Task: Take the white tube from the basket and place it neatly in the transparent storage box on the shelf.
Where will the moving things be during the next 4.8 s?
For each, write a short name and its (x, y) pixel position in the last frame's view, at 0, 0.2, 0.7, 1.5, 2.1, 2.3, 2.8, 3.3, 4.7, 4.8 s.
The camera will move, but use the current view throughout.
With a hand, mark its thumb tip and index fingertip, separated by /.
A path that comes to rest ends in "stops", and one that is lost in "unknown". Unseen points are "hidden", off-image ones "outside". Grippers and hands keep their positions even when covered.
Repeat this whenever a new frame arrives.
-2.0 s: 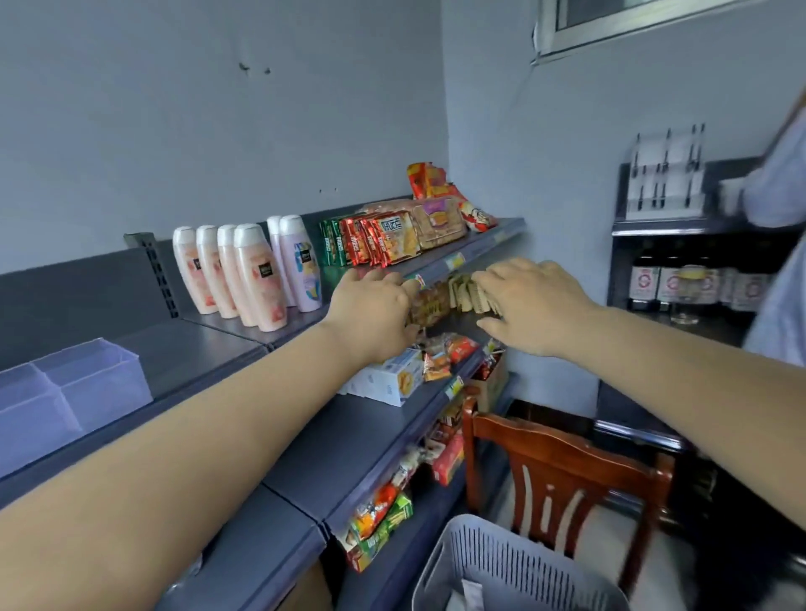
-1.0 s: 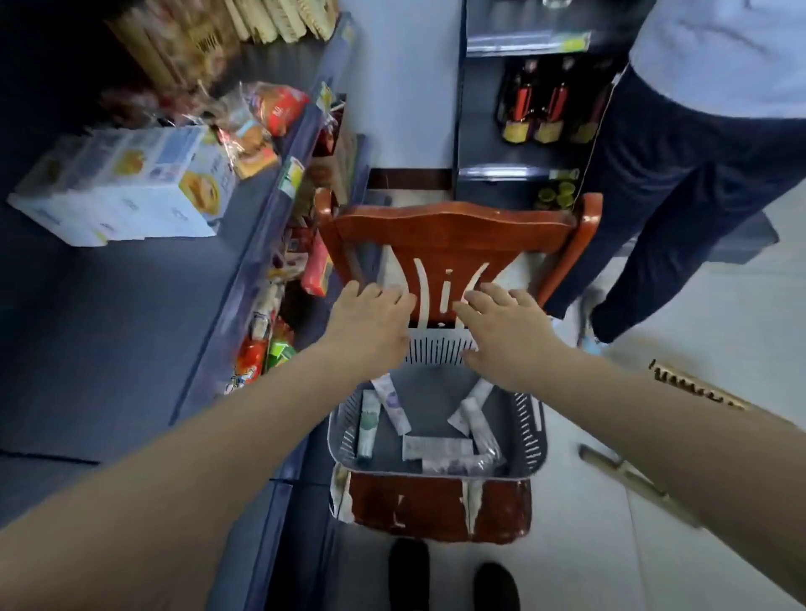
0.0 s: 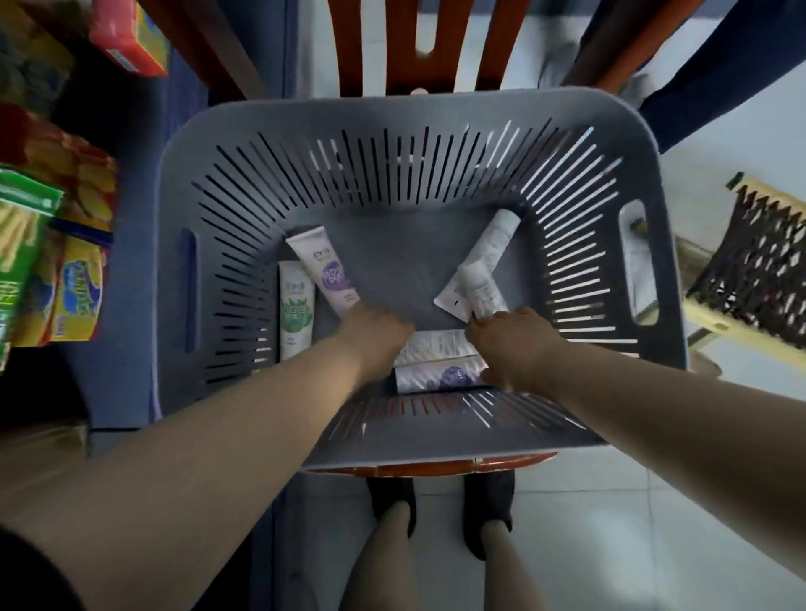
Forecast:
white tube with green label: (433, 346) (428, 343) (418, 328) hidden hidden hidden hidden hidden hidden hidden
left hand: (391, 344)/(403, 330) (381, 344)/(395, 325) (384, 330)/(381, 317) unknown
right hand: (482, 365)/(469, 333) (485, 359)/(475, 337) (496, 367)/(481, 346) unknown

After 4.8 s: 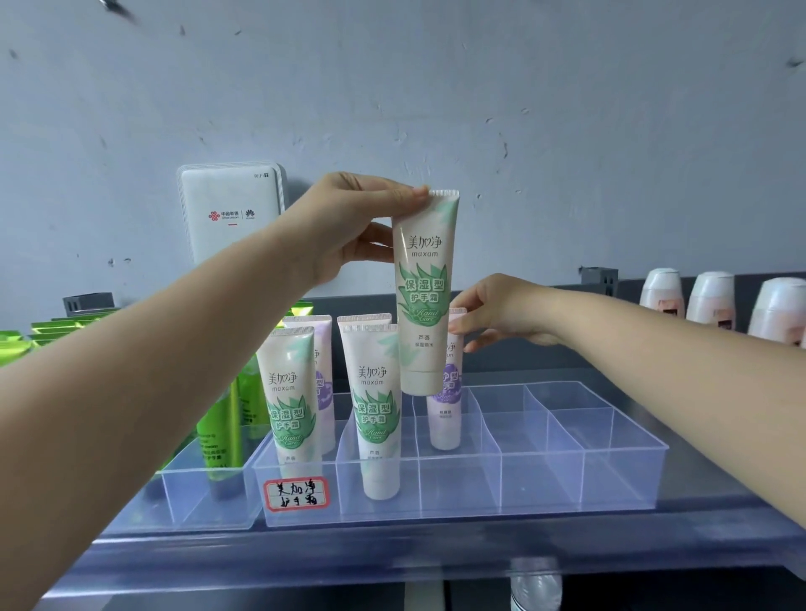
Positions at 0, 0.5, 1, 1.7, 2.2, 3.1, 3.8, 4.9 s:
white tube with green label: (424, 292) (471, 379) (458, 413) (461, 408) (472, 422) stops
white tube with purple label: (446, 383) (446, 314) stops
left hand: (431, 199)/(436, 215) (487, 296)/(472, 300) (471, 335)/(463, 329) (452, 334)/(444, 327) (574, 363)/(570, 313) outside outside outside
right hand: (445, 328)/(438, 331) (551, 312)/(546, 310) (586, 363)/(584, 368) (633, 397)/(623, 396) (805, 469)/(775, 431) unknown

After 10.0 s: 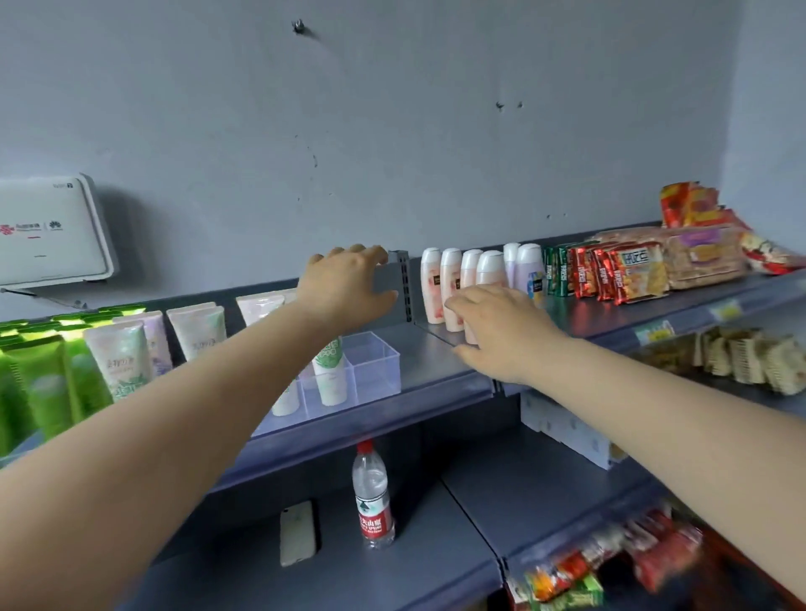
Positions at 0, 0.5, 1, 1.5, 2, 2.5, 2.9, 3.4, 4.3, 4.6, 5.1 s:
white tube with green label: hidden outside outside outside outside outside outside outside (712, 571) (637, 404) (451, 242)
white tube with purple label: hidden outside outside outside outside outside outside outside outside (730, 461) (544, 272)
left hand: (395, 286)/(386, 252) (679, 483)/(664, 416) outside outside outside outside outside outside (730, 564)/(726, 533) (648, 387)/(644, 357) (459, 223)/(457, 199)
right hand: (450, 338)/(445, 304) (764, 518)/(738, 437) outside outside outside outside outside outside (791, 598)/(773, 584) (714, 417)/(698, 413) (533, 230)/(524, 224)

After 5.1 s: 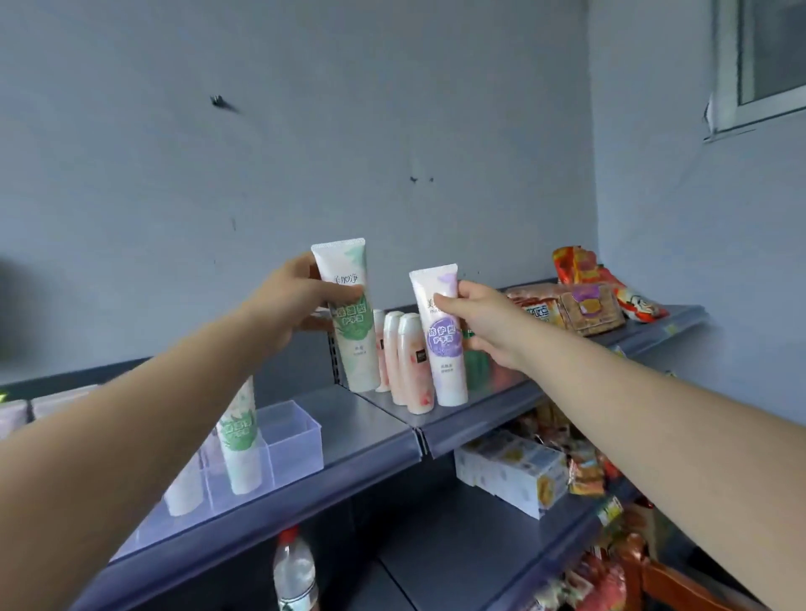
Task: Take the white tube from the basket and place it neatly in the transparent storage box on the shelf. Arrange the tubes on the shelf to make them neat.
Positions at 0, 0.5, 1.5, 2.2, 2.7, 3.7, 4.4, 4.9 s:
white tube with green label: (350, 315) (258, 316) (247, 310) (290, 374) (285, 405) (251, 465) hidden hidden
white tube with purple label: (442, 335) (339, 329) (277, 392) (280, 351) (280, 351) (280, 351) hidden hidden
left hand: (361, 293)/(356, 272) (267, 293)/(263, 273) (247, 292)/(243, 274) (291, 357)/(279, 347) (293, 378)/(279, 368) outside unknown
right hand: (429, 298)/(422, 292) (327, 298)/(320, 292) (271, 368)/(267, 363) (301, 351)/(292, 345) (297, 347)/(285, 338) outside outside outside

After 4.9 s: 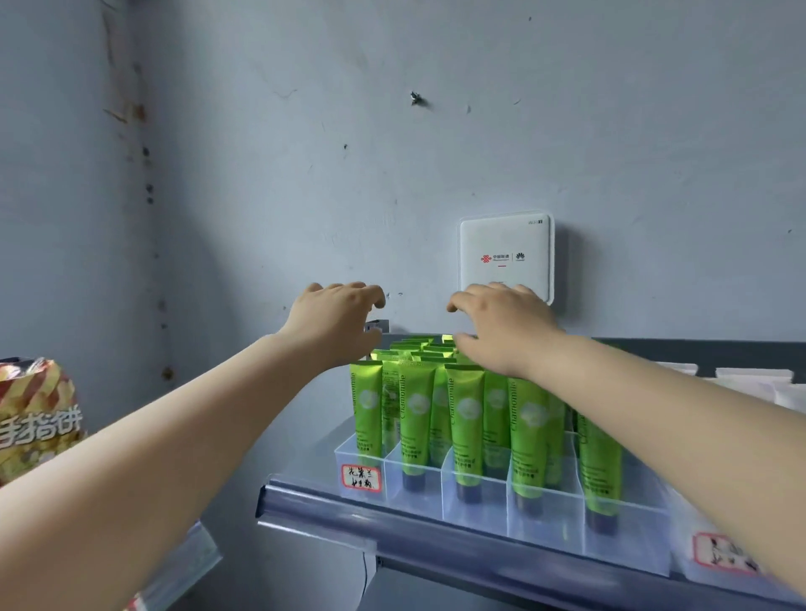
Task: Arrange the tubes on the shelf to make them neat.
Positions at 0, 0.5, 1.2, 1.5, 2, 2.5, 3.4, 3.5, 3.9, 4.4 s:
left hand: (378, 317)/(383, 293) (389, 306)/(392, 293) (423, 338)/(428, 332) (421, 340)/(428, 338) (417, 320)/(419, 319) (409, 346)/(417, 344) (414, 341)/(414, 342) (414, 332)/(414, 333) (406, 348)/(411, 344) (407, 348)/(413, 345)
right hand: (452, 324)/(444, 300) (450, 307)/(444, 292) (452, 334)/(455, 328) (459, 340)/(456, 336) (452, 327)/(452, 320) (455, 346)/(458, 342) (449, 344)/(452, 340) (450, 341)/(453, 336) (440, 347)/(442, 343) (443, 349)/(445, 345)

